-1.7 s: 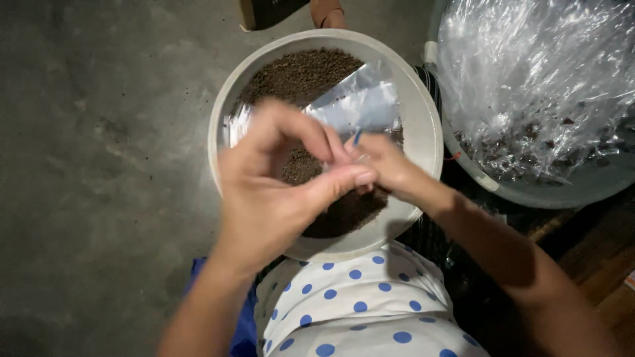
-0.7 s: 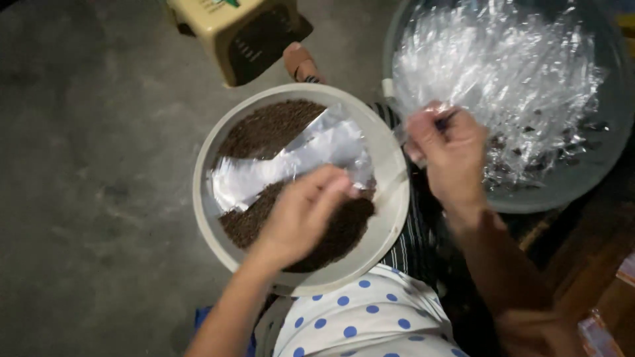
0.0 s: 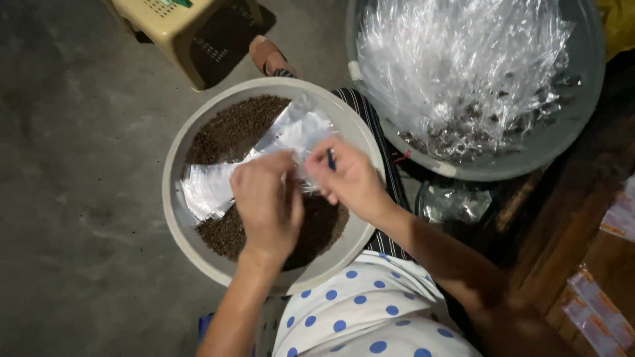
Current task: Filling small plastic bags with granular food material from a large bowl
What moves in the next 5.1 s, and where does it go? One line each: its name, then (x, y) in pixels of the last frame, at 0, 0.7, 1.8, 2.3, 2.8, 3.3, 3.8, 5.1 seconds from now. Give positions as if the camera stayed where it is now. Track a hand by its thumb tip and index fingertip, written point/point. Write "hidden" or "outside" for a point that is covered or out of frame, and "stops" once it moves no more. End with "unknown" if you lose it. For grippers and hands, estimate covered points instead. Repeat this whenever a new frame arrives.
small blue plastic spoon: (330, 160) (348, 188) (305, 156) (325, 144) (323, 154) (321, 164) (319, 172) (411, 82)
small clear plastic bag: (306, 173) (274, 147) hidden hidden hidden hidden hidden hidden
small clear plastic bag: hidden hidden (293, 175) (302, 205) (299, 183) (296, 189) (283, 232) (330, 136)
left hand: (291, 175)/(301, 170) (222, 100)/(226, 105) (273, 188)/(249, 187) (319, 217)/(295, 211) (265, 157)/(260, 148) (295, 184)/(295, 175) (300, 221)/(279, 214) (308, 172)/(318, 186)
right hand: (306, 168)/(313, 162) (324, 186)/(323, 189) (297, 177)/(299, 181) (317, 132)/(312, 149) (323, 167)/(311, 150) (318, 179)/(308, 172) (313, 161)/(309, 180) (363, 85)/(362, 107)

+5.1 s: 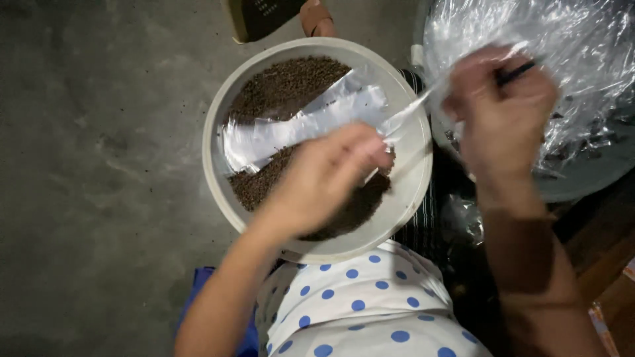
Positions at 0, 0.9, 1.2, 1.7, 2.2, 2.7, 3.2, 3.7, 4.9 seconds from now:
small blue plastic spoon: (511, 74) (397, 152) (404, 152) (397, 146) (389, 139) (364, 146) (417, 125) (498, 94) (404, 131)
small clear plastic bag: (407, 114) (363, 167) (369, 166) hidden hidden hidden hidden hidden hidden
small clear plastic bag: hidden hidden hidden hidden (372, 115) (345, 172) (382, 134) (410, 126) (375, 140)
left hand: (381, 146)/(382, 164) (362, 179)/(364, 167) (372, 153)/(366, 147) (347, 63)/(327, 84) (379, 107)/(379, 101) (372, 175)/(343, 160) (390, 151)/(368, 126) (369, 152)/(379, 166) (371, 144)/(368, 145)
right hand: (455, 67)/(443, 91) (370, 165)/(368, 165) (373, 144)/(372, 136) (471, 115)/(473, 113) (393, 124)/(385, 102) (344, 147)/(339, 143) (393, 126)/(379, 122) (459, 77)/(442, 98) (379, 136)/(381, 135)

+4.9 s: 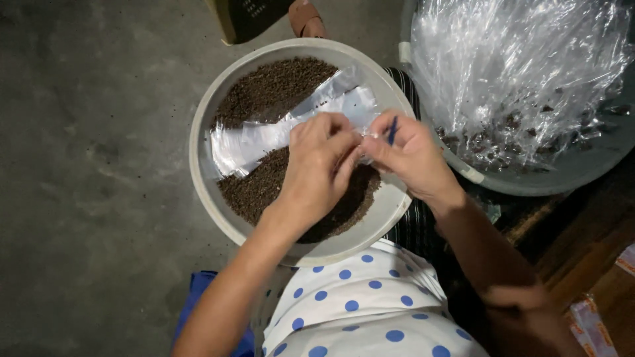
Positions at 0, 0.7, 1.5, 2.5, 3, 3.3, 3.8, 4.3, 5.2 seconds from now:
small blue plastic spoon: (392, 132) (381, 152) (370, 173) (378, 128) hidden hidden hidden (391, 154) hidden
small clear plastic bag: hidden hidden (333, 125) (348, 186) (326, 133) (393, 131) (372, 154) (361, 166) hidden
left hand: (359, 146)/(356, 148) (326, 149)/(315, 153) (320, 101)/(318, 94) (359, 199)/(335, 189) (365, 127)/(313, 104) (375, 164)/(373, 156) (338, 169)/(354, 155) (357, 178)/(354, 165) (373, 138)/(375, 137)
right hand: (367, 138)/(370, 137) (483, 102)/(484, 96) (365, 156)/(359, 150) (373, 112)/(365, 128) (322, 188)/(309, 182) (397, 124)/(400, 126) (379, 150)/(364, 141) (363, 163)/(360, 163) (487, 120)/(497, 113)

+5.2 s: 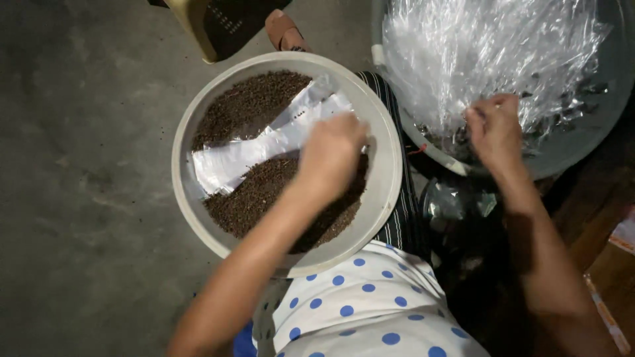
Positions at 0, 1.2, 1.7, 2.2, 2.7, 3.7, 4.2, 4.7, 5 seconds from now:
small blue plastic spoon: hidden (359, 146) (353, 159) (359, 201) (342, 156) (347, 161) (350, 163) (328, 152) (351, 145)
small clear plastic bag: hidden (329, 192) (318, 158) (302, 170) (316, 167) hidden hidden hidden hidden
small clear plastic bag: hidden hidden hidden hidden hidden hidden (339, 150) (310, 180) (336, 181)
left hand: (352, 141)/(353, 140) (349, 204)/(328, 191) (344, 171)/(318, 128) (283, 129)/(290, 121) (314, 148)/(312, 141) (309, 165)/(322, 164) (337, 154)/(338, 141) (306, 186)/(276, 179) (353, 192)/(329, 174)
right hand: (464, 112)/(474, 104) (354, 130)/(347, 146) (323, 176)/(310, 152) (355, 202)/(324, 183) (320, 162)/(323, 157) (449, 101)/(452, 102) (342, 161)/(341, 174) (320, 152)/(320, 162) (352, 124)/(344, 135)

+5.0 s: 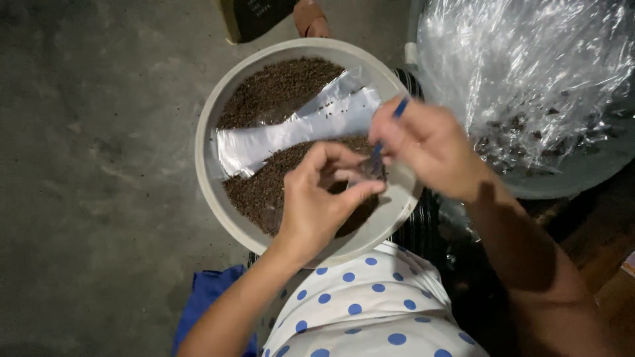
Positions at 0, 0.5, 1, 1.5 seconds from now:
small blue plastic spoon: (384, 139) (380, 170) (375, 201) (372, 149)
small clear plastic bag: (365, 175) (356, 144) (335, 152) (347, 156)
left hand: (382, 187)/(358, 166) (384, 137)/(350, 97) (320, 112)/(324, 103) (339, 139)/(346, 136)
right hand: (389, 117)/(378, 129) (337, 169)/(331, 149) (369, 209)/(348, 191) (357, 150)/(353, 157)

